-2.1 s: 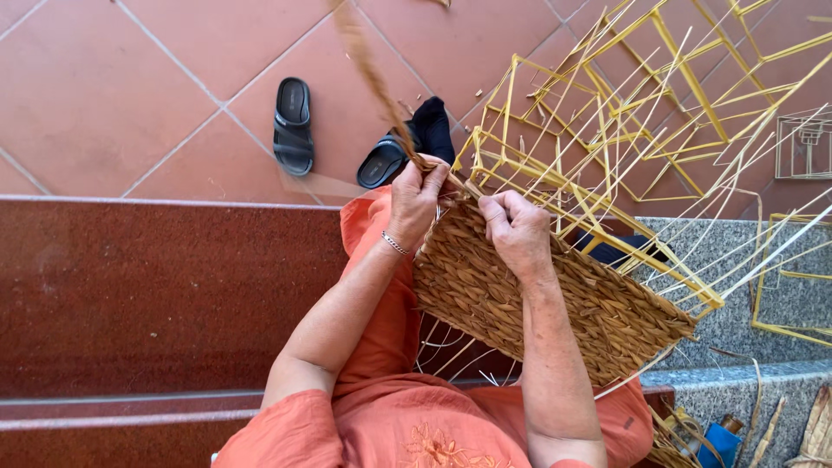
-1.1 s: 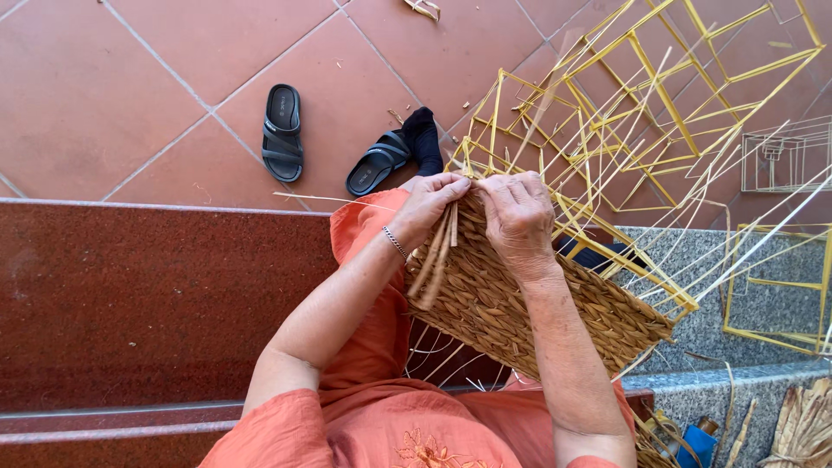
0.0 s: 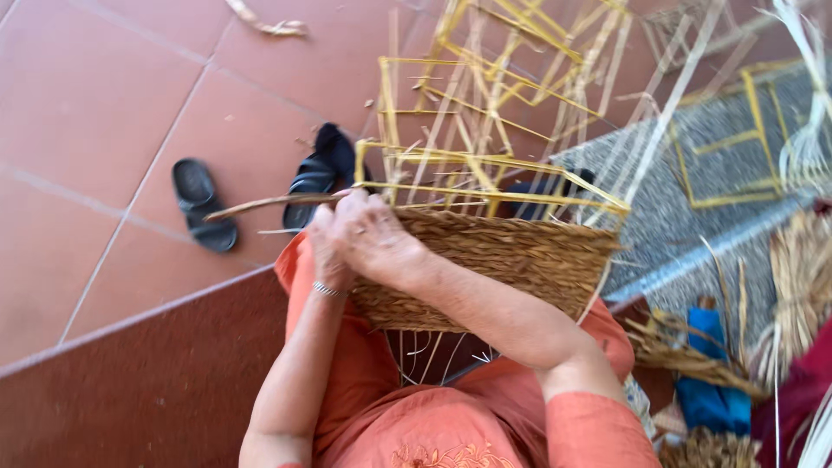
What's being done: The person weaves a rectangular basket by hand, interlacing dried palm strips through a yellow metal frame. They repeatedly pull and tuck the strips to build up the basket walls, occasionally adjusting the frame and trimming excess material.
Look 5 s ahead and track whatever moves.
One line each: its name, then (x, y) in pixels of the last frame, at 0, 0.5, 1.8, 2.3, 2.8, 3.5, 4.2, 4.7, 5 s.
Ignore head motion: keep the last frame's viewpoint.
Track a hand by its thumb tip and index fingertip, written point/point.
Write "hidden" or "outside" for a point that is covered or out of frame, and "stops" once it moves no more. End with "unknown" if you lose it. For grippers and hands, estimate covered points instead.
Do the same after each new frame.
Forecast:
woven basket on yellow metal frame: (481, 247) (480, 260) (454, 263) (478, 272) (485, 242) (468, 235) (467, 235) (469, 238) (470, 242)
dried palm strip: hidden hidden (729, 370) (557, 282) (481, 211) (456, 210) (407, 201) (439, 219) (448, 224)
left hand: (358, 210)/(356, 196) (329, 216)/(336, 209) (334, 218)/(336, 213) (349, 212)/(339, 199) (339, 179)/(345, 165) (354, 171)/(354, 162) (298, 162)/(307, 164) (231, 182)/(243, 178) (344, 258)/(353, 242)
right hand: (343, 228)/(339, 217) (359, 280)/(362, 270) (660, 334)/(663, 332) (595, 294)/(591, 286) (402, 195)/(406, 195) (372, 192)/(365, 185) (392, 202)/(384, 187) (389, 213)/(387, 203) (380, 198)/(379, 202)

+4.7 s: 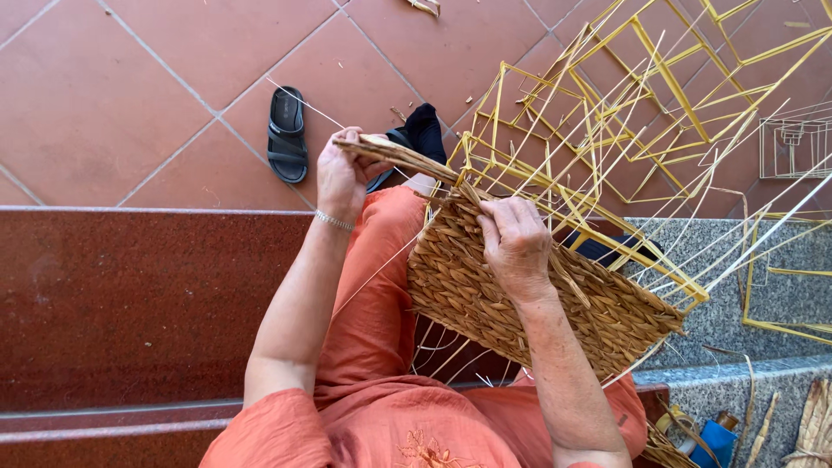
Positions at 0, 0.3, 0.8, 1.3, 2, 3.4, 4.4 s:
dried palm strip: (526, 241) (531, 248) (503, 212) (495, 229) (485, 249) (501, 248) (511, 251)
left hand: (349, 125)/(359, 126) (426, 239)/(440, 229) (459, 200)/(464, 181) (477, 214)/(483, 200) (463, 216)/(471, 207) (487, 238)/(498, 220) (502, 199)/(521, 181)
right hand: (480, 214)/(484, 205) (480, 197)/(471, 200) (503, 218)/(501, 199) (510, 201)/(507, 184) (499, 210)/(516, 211) (519, 222)/(526, 220) (529, 240)/(543, 241)

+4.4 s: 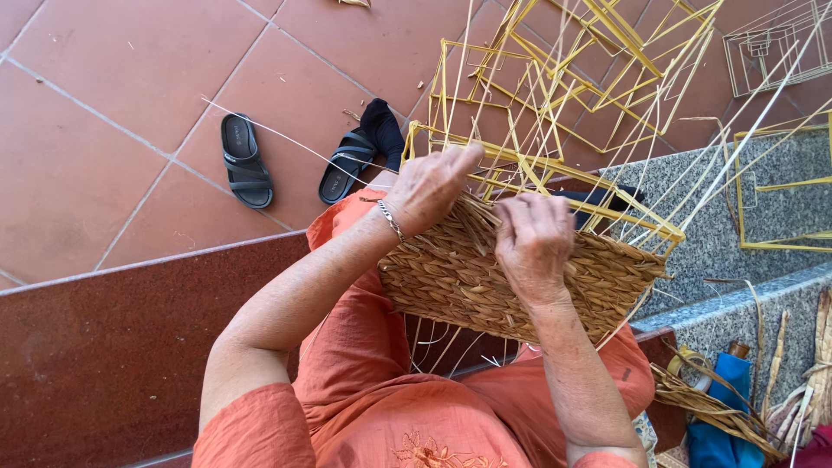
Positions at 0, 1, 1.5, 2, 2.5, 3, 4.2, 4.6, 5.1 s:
woven basket on yellow metal frame: (523, 250) (524, 249) (527, 250) (531, 263) (511, 273) (489, 267) (489, 264) (487, 263) (510, 270)
dried palm strip: (478, 224) (496, 268) (500, 272) (497, 277) (473, 283) (440, 263) (445, 262) (443, 261) (469, 271)
dried palm strip: hidden hidden hidden hidden hidden (720, 431) (720, 431) (703, 424) (767, 435)
left hand: (459, 173)/(472, 152) (484, 219)/(480, 198) (465, 221)/(474, 209) (477, 197)/(476, 188) (452, 208)/(454, 205) (425, 207)/(423, 202) (432, 204)/(427, 201) (429, 206)/(425, 199) (450, 202)/(448, 194)
right hand: (495, 209)/(509, 206) (489, 204)/(502, 205) (498, 207)/(498, 204) (489, 213)/(501, 215) (627, 322)/(629, 324) (634, 385)/(645, 377) (660, 371)/(660, 364) (643, 393)/(649, 389) (670, 380)/(673, 377)

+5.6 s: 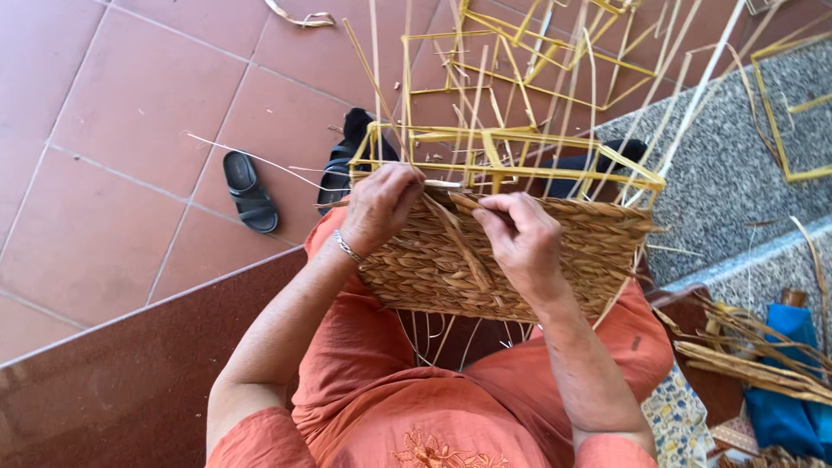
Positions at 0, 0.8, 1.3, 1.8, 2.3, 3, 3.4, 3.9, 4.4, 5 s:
dried palm strip: (520, 216) (445, 185) (451, 196) (441, 179) (445, 174) (460, 180) (474, 200) (464, 181) (471, 207) (479, 213)
left hand: (420, 187)/(417, 180) (428, 172)/(424, 139) (440, 173)/(452, 161) (457, 208)/(446, 186) (441, 194)/(444, 178) (448, 170)/(439, 123) (463, 171)/(472, 158) (453, 198)/(476, 178) (468, 196)/(475, 172) (466, 182)/(463, 163)
right hand: (478, 209)/(485, 203) (449, 190)/(457, 181) (460, 213)/(465, 197) (475, 188)/(483, 183) (472, 182)/(483, 178) (491, 201)/(505, 190) (489, 223)/(498, 213) (501, 192)/(502, 187) (532, 190)/(537, 192) (489, 200)/(506, 203)

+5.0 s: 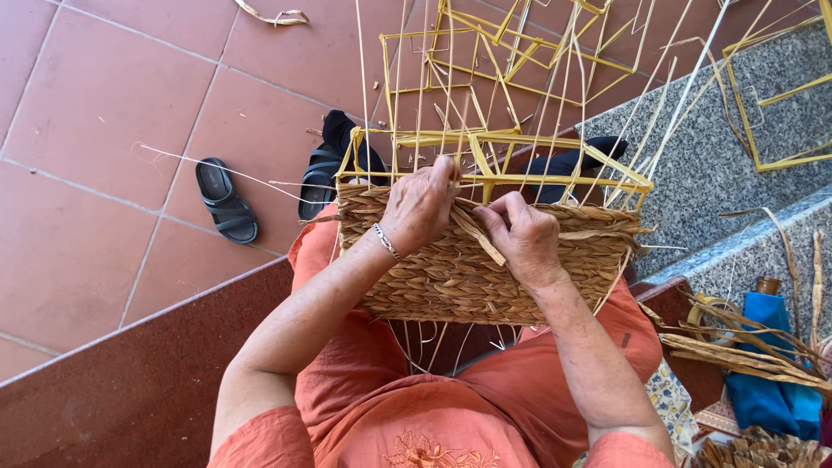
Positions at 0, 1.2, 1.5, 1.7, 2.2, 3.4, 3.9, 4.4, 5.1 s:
woven basket on yellow metal frame: (486, 237) (486, 243) (484, 239) (483, 239) (485, 238) (476, 252) (460, 250) (481, 253) (486, 242)
dried palm strip: (476, 231) (479, 212) (481, 203) (484, 210) (479, 201) hidden hidden hidden hidden
long dried palm strip: hidden hidden hidden hidden (722, 353) (722, 353) (731, 385) (731, 359) (615, 253)
left hand: (454, 189)/(450, 171) (451, 224)/(478, 187) (464, 209)/(478, 182) (461, 211)/(477, 181) (474, 211)/(478, 191) (454, 202)/(453, 196) (434, 210)/(431, 206) (447, 216)/(452, 207) (454, 229)/(462, 221)
right hand: (478, 208)/(496, 209) (487, 224)/(479, 208) (502, 201)/(498, 196) (485, 222)/(494, 205) (478, 220)/(478, 199) (553, 267)/(571, 265) (667, 365)/(673, 351) (630, 307)/(635, 298) (473, 206)/(483, 205)

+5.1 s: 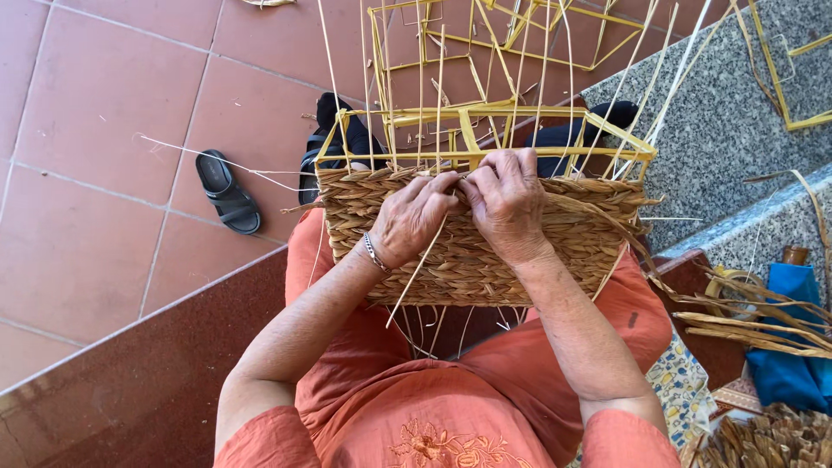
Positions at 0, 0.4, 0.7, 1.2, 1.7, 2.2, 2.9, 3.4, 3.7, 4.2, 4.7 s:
long dried palm strip: (611, 224) (601, 225) (607, 234) (625, 215) (599, 122) (591, 143) (634, 159) (617, 151) (627, 142) (486, 154) (552, 150)
left hand: (444, 206)/(451, 197) (452, 171)/(464, 137) (460, 194)/(477, 168) (469, 176)/(468, 167) (456, 180)/(463, 155) (459, 193)/(460, 184) (489, 182)/(484, 161) (524, 147)/(516, 140) (544, 137)/(539, 129) (454, 179)/(457, 168) (474, 153)/(474, 132)
right hand: (463, 181)/(473, 179) (493, 210)/(499, 199) (524, 220)/(523, 207) (683, 229)/(708, 212) (492, 164)/(489, 154) (484, 165)/(481, 166) (468, 176)/(469, 173) (480, 168)/(482, 166) (479, 179)/(486, 163) (479, 168)/(468, 168) (486, 163)/(472, 158)

